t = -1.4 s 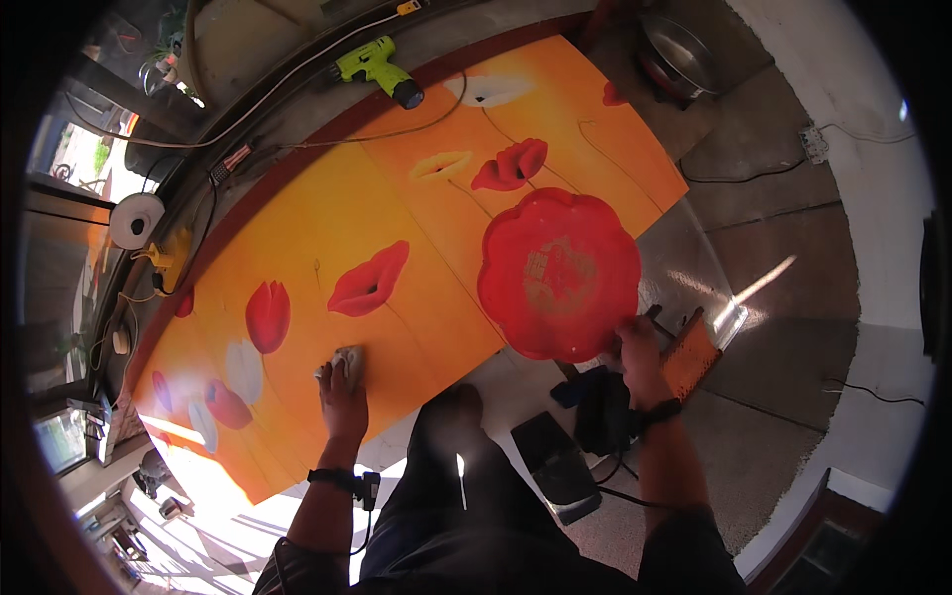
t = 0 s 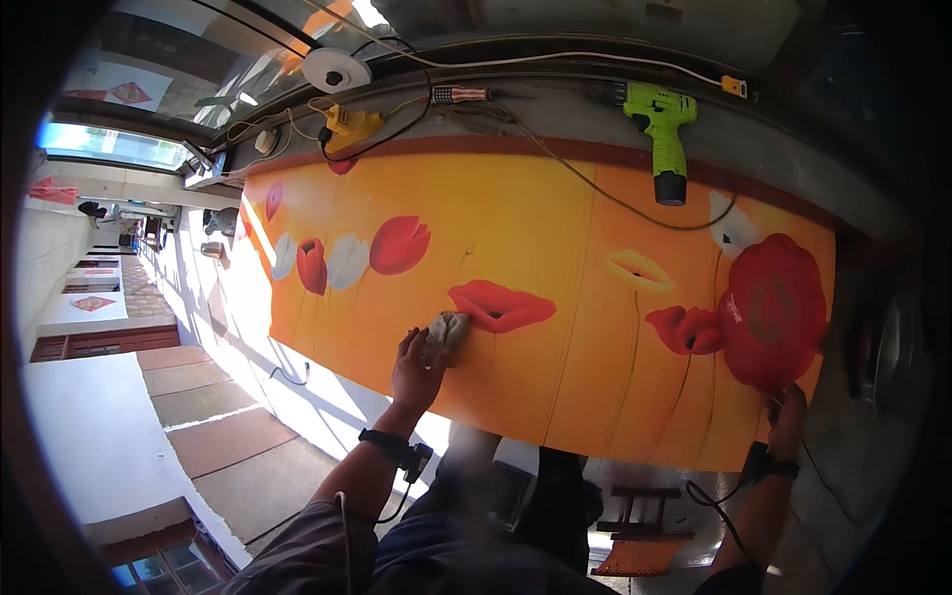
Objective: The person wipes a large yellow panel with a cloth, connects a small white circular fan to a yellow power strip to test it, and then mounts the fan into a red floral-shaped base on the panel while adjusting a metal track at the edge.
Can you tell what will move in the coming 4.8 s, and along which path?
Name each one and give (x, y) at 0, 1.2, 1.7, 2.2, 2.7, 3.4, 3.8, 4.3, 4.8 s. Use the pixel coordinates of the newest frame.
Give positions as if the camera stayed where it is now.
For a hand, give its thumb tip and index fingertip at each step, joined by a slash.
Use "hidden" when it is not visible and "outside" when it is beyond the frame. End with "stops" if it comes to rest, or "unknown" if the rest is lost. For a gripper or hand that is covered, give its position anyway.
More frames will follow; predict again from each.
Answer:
dark pliers: (479, 113) (479, 113) (479, 113) (479, 113) (479, 113) (478, 121) (476, 188) (514, 327) (537, 379)
flag-patterned screwdriver: (463, 94) (463, 94) (463, 94) (463, 94) (463, 94) (463, 94) (463, 94) (463, 94) (481, 107)
left hand: (442, 353)/(423, 331) (378, 317)/(374, 310) (365, 241)/(365, 238) (361, 119)/(349, 122) (347, 126)/(340, 128) (367, 300)/(364, 295) (376, 302)/(373, 296) (452, 160)/(451, 135) (464, 112)/(474, 97)
right hand: (791, 383)/(785, 380) (562, 350)/(573, 342) (557, 355)/(569, 343) (572, 379)/(580, 369) (568, 332)/(581, 317) (512, 145)/(520, 111) (512, 229)/(528, 199) (528, 369)/(549, 351) (533, 420)/(554, 407)

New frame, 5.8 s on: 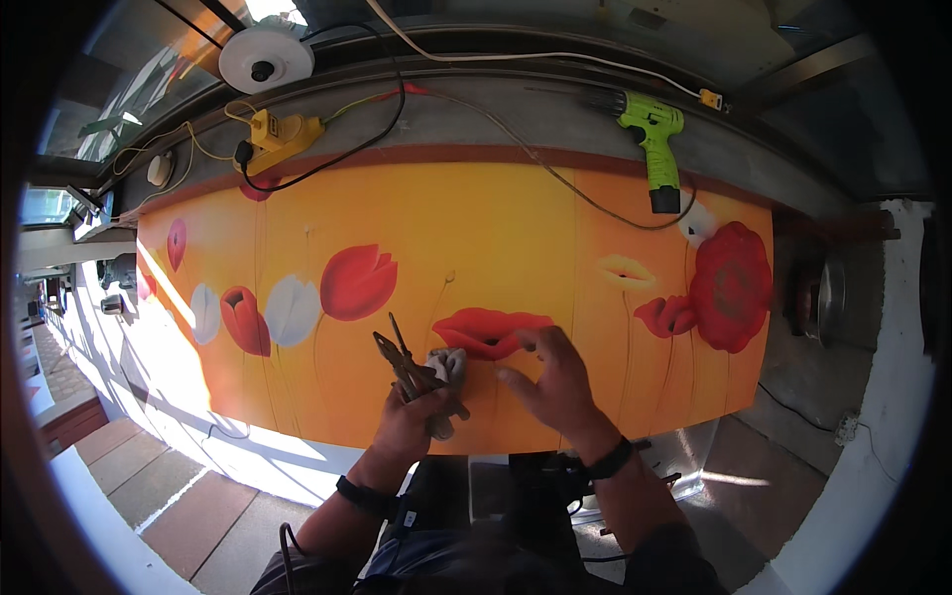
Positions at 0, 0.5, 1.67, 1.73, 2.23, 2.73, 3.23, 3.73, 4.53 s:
dark pliers: (408, 372) (360, 423) (367, 551) (370, 557) (344, 568) (295, 583) outside outside outside
flag-patterned screwdriver: (421, 378) (374, 428) (367, 563) (370, 567) (338, 568) (295, 590) outside hidden hidden
green cordless drill: (654, 132) (650, 132) (554, 486) (548, 487) (361, 480) (195, 480) (179, 532) (206, 593) outside
left hand: (440, 396)/(444, 381) (391, 441)/(391, 427) (390, 571)/(375, 563) (396, 575)/(385, 570) (362, 579)/(360, 575) (301, 587)/(308, 584) outside outside outside
right hand: (510, 366)/(528, 332) (637, 173)/(662, 167) (581, 503)/(593, 478) (580, 506)/(591, 481) (420, 512)/(431, 482) (215, 493)/(210, 476) (182, 525)/(177, 520) (206, 586)/(201, 581) outside

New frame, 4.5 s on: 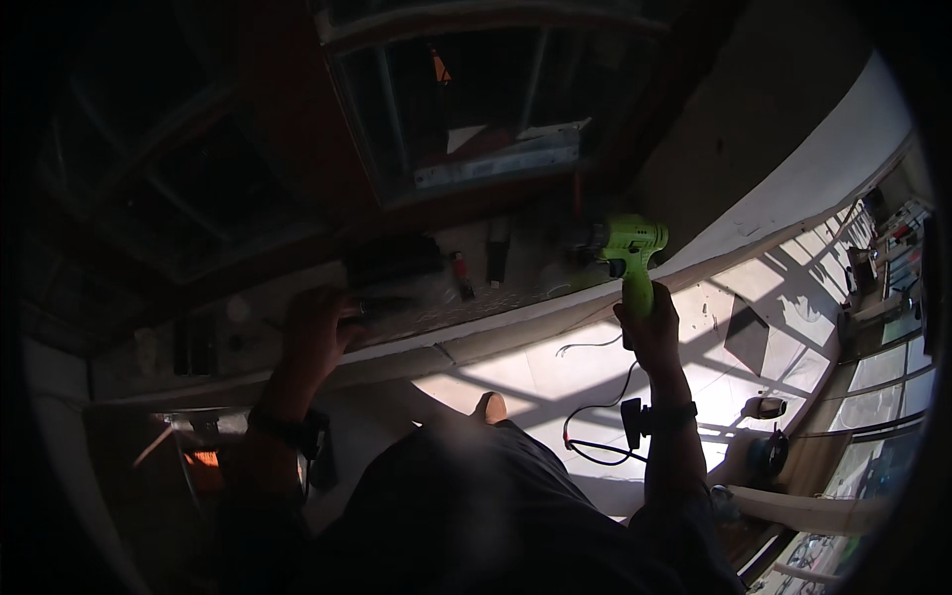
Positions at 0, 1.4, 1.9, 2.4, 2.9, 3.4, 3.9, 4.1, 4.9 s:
green cordless drill: (632, 250) (561, 267) (302, 346) (159, 424) (137, 416) (135, 362) stops
left hand: (361, 330)/(352, 303) (365, 347)/(332, 312) (317, 439)/(301, 404) (175, 422)/(179, 418) (153, 420)/(150, 422) (147, 374)/(144, 375) (139, 376)/(137, 378) (128, 400)/(132, 400) (130, 380)/(128, 383)
right hand: (619, 308)/(635, 286) (579, 330)/(575, 294) (353, 394)/(339, 357) (213, 455)/(182, 412) (195, 425)/(171, 391) (185, 403)/(165, 364) (184, 409)/(165, 377) (195, 408)/(178, 383) (221, 436)/(217, 414)

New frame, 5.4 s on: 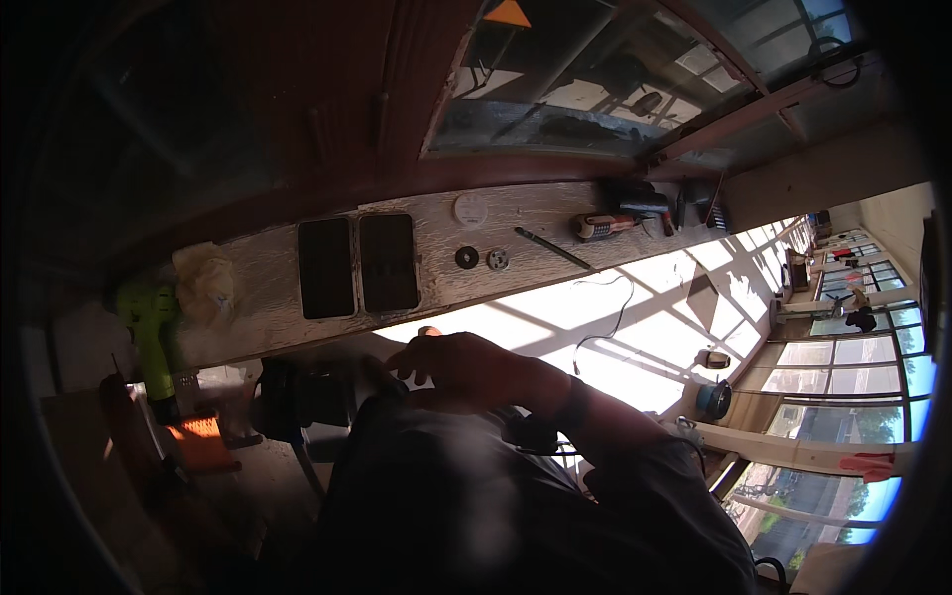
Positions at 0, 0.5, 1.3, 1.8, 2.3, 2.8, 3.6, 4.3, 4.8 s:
small metal screw: (115, 364) (177, 424) (379, 523) (399, 570) (425, 577) (441, 580) (400, 525) hidden hidden
left hand: (120, 373)/(115, 368) (259, 485)/(271, 484) (388, 529)/(382, 519) (406, 577)/(411, 567) (432, 574)/(432, 568) (451, 584)/(452, 573) (439, 554)/(442, 544) (413, 536)/(418, 530) (406, 534)/(411, 529)
right hand: (412, 406)/(392, 365) (421, 400)/(395, 387) (387, 509)/(376, 507) (389, 559)/(387, 558) (411, 574)/(411, 574) (427, 574)/(425, 573) (393, 519)/(391, 513) (271, 419)/(278, 414) (292, 372)/(297, 366)

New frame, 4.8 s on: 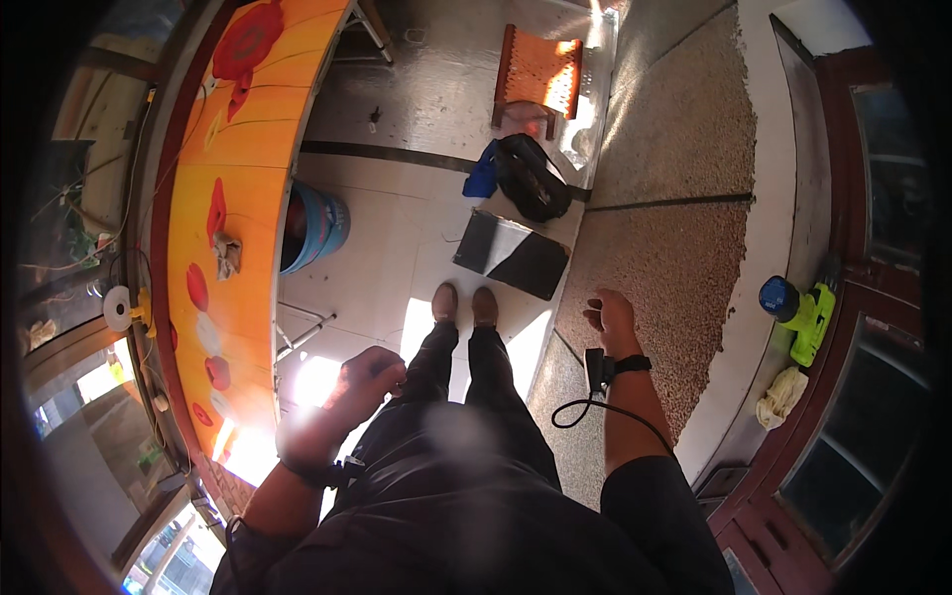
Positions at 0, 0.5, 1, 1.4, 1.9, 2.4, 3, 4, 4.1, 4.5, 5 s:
left hand: (402, 370)/(399, 370) (377, 374)/(378, 368) (348, 402)/(349, 402) (348, 402)/(350, 405) (347, 405)/(351, 411) (348, 407)/(354, 412) (348, 407)/(354, 411) (355, 420)/(363, 422) (358, 425)/(364, 426) (345, 404)/(354, 405) (291, 379)/(302, 383)
right hand: (600, 288)/(597, 290) (575, 296)/(571, 298) (577, 291)/(574, 294) (582, 289)/(580, 291) (585, 277)/(583, 281) (585, 278)/(584, 283) (585, 274)/(582, 278) (579, 271)/(577, 275) (575, 270)/(571, 275) (571, 235)/(573, 248) (468, 161)/(470, 167)

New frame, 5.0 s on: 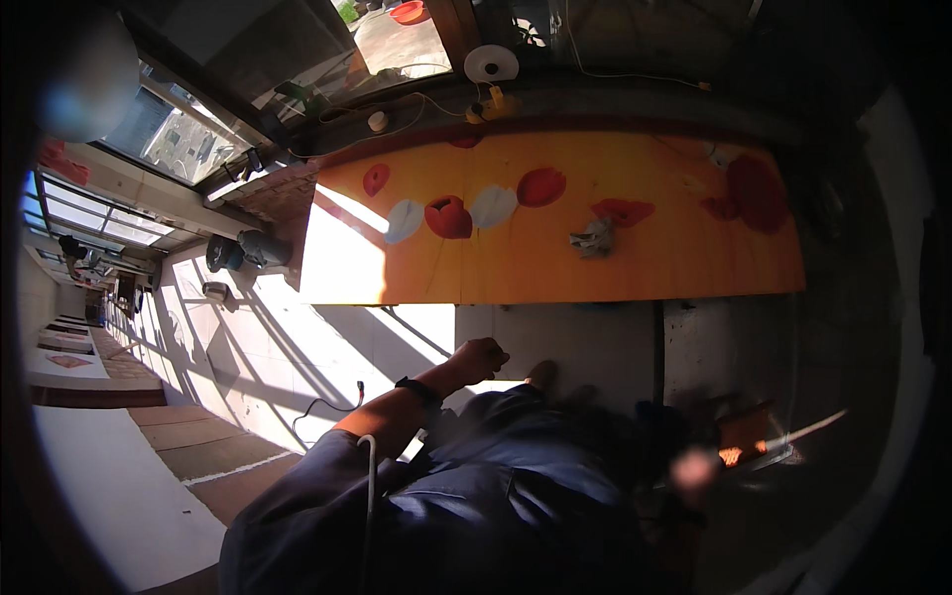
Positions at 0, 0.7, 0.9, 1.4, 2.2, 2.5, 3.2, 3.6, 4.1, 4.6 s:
left hand: (507, 356)/(499, 360) (583, 321)/(573, 330) (609, 313)/(598, 324) (589, 257)/(581, 266) (497, 158)/(491, 152) (482, 138)/(464, 135) (510, 134)/(508, 135) (520, 128)/(525, 124) (525, 127)/(528, 124) (519, 109)/(527, 109)
right hand: (697, 448)/(690, 446) (759, 346)/(751, 347) (770, 332)/(766, 335) (755, 303)/(750, 310) (723, 247)/(721, 255) (726, 258)/(724, 263) (693, 213)/(692, 221) (638, 165)/(633, 171) (542, 85)/(535, 90) (535, 53)/(526, 52)

